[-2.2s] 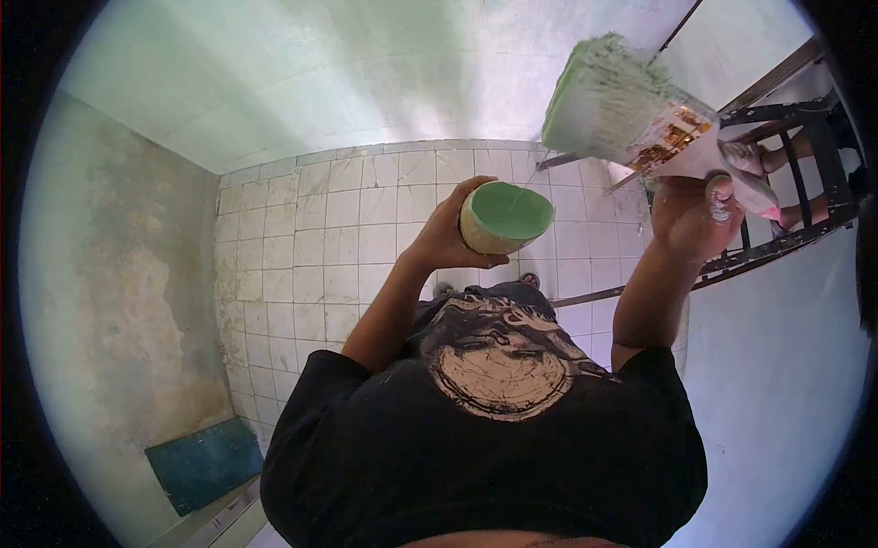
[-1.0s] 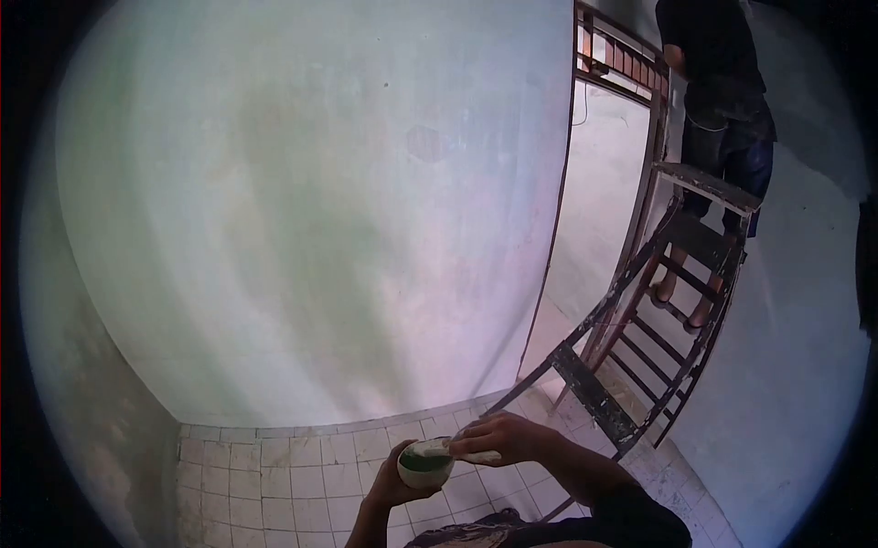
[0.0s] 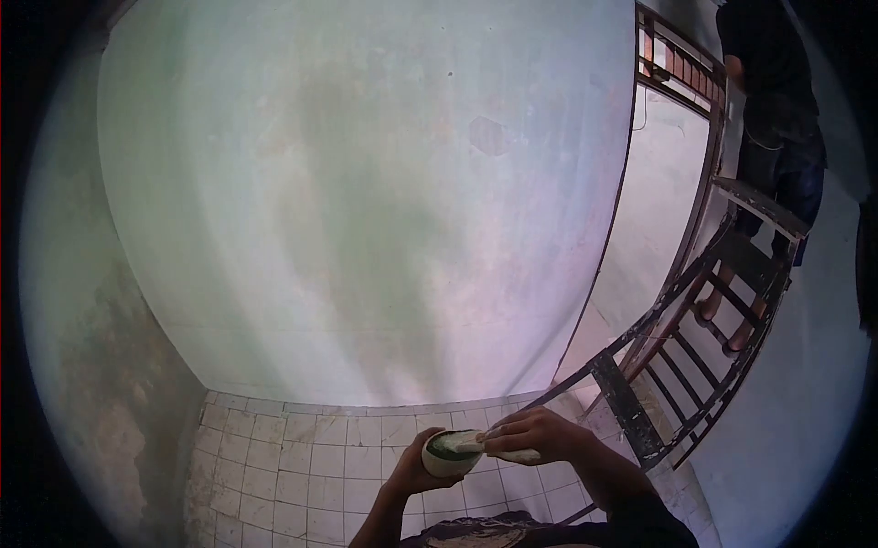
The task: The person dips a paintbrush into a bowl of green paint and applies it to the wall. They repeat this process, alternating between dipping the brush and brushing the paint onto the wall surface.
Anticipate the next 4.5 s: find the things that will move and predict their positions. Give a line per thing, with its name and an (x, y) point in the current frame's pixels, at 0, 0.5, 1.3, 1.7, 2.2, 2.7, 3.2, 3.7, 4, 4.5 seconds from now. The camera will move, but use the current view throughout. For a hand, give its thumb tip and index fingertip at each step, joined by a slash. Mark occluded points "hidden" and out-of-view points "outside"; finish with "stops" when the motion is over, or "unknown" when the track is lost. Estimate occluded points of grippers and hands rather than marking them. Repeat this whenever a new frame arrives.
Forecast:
small bowl of green paint: (449, 455) (450, 452) (477, 448) (469, 454) (458, 456) (457, 458) (482, 442) (529, 377) (572, 309) (590, 288)
wide paintbrush: (480, 445) (500, 441) (525, 428) (517, 430) (506, 432) (503, 435) (526, 428) (562, 368) (598, 298) (611, 284)
left hand: (463, 482)/(442, 432) (464, 479)/(443, 428) (491, 477)/(465, 423) (484, 480)/(458, 429) (473, 485)/(445, 432) (467, 485)/(442, 433) (496, 466)/(475, 418) (538, 397)/(524, 362) (583, 325)/(573, 300) (600, 303)/(588, 279)
right hand: (503, 454)/(485, 447) (517, 451)/(515, 441) (548, 439)/(561, 428) (547, 441)/(554, 427) (538, 442)/(542, 429) (536, 440)/(535, 430) (552, 430)/(552, 426) (584, 365)/(578, 363) (613, 302)/(609, 301) (623, 289)/(621, 289)

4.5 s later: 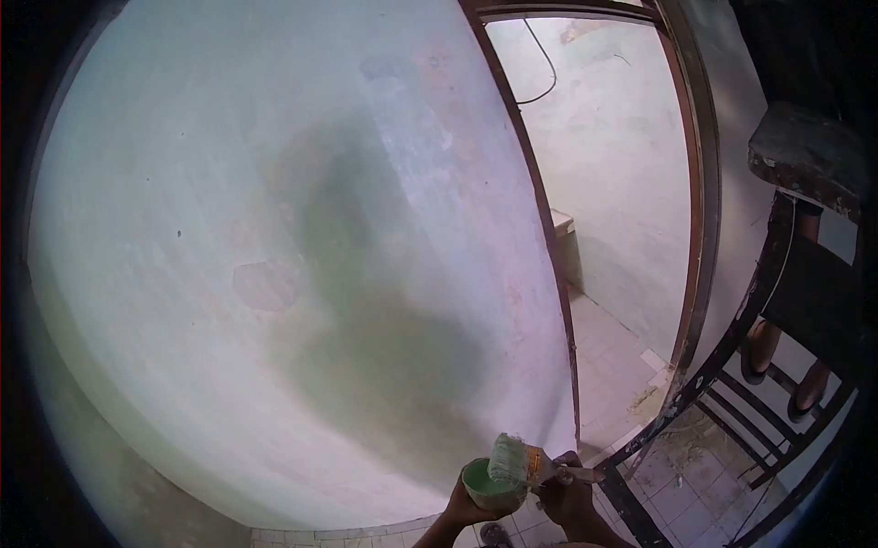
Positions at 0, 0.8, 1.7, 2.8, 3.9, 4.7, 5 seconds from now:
small bowl of green paint: (491, 485) (453, 399) (427, 392) hidden hidden (436, 426) (434, 425)
wide paintbrush: (535, 464) (504, 139) (426, 42) hidden hidden (517, 249) (527, 328)
left hand: (506, 513)/(491, 462) (463, 434)/(451, 382) (439, 422)/(422, 377) unknown
right hand: (561, 470)/(563, 462) (524, 143)/(517, 140) (432, 39)/(441, 45) unknown

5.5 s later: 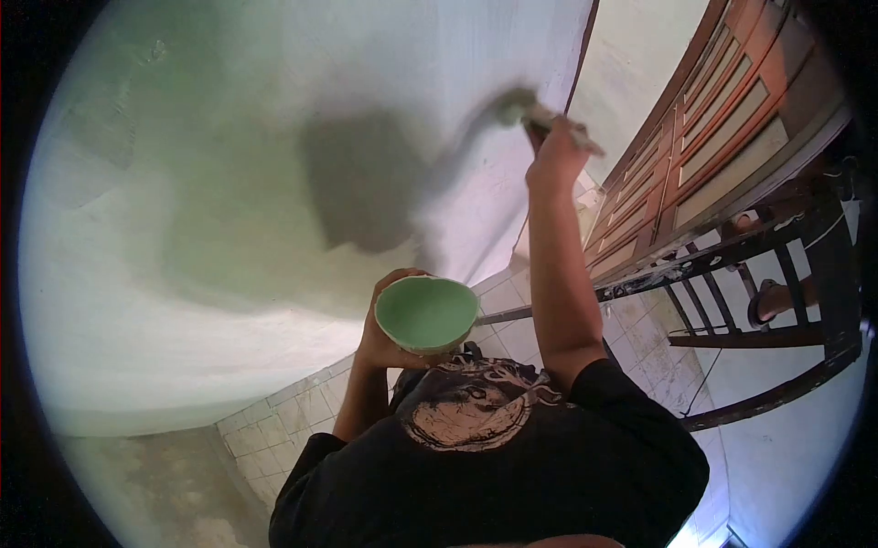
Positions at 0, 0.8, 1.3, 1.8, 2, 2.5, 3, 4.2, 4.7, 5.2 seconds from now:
small bowl of green paint: (427, 314) (424, 312) (442, 309) (436, 316) (442, 315) (437, 320) (417, 302) hidden hidden (406, 330)
wide paintbrush: (545, 119) (569, 94) (552, 131) outside hidden (602, 1) hidden hidden hidden outside
left hand: (438, 366)/(411, 272) (434, 363)/(412, 268) (446, 362)/(430, 266) (447, 367)/(427, 274) (451, 365)/(431, 272) (450, 372)/(422, 279) (434, 355)/(397, 255) unknown
right hand: (559, 117)/(563, 116) (581, 91)/(586, 92) (571, 135)/(574, 132) outside unknown

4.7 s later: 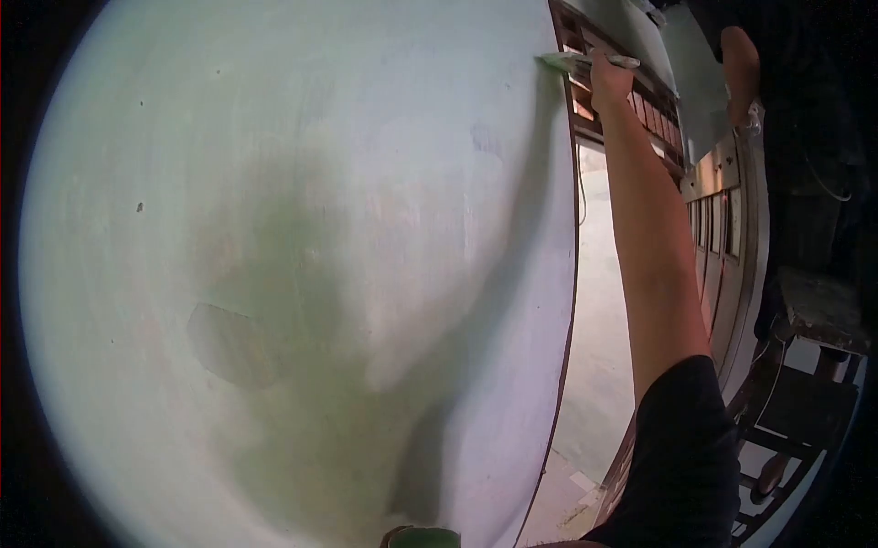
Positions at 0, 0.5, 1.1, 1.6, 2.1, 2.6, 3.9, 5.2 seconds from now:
wide paintbrush: (578, 60) (584, 316) (576, 96) (581, 316) (570, 371) (558, 415) (565, 438) (531, 481)
right hand: (595, 45)/(596, 54) (594, 301)/(598, 306) (593, 89)/(595, 91) (596, 294)/(601, 300) (592, 229)/(589, 234) (571, 402)/(570, 406) (571, 451)/(570, 447) (544, 476)/(545, 477)

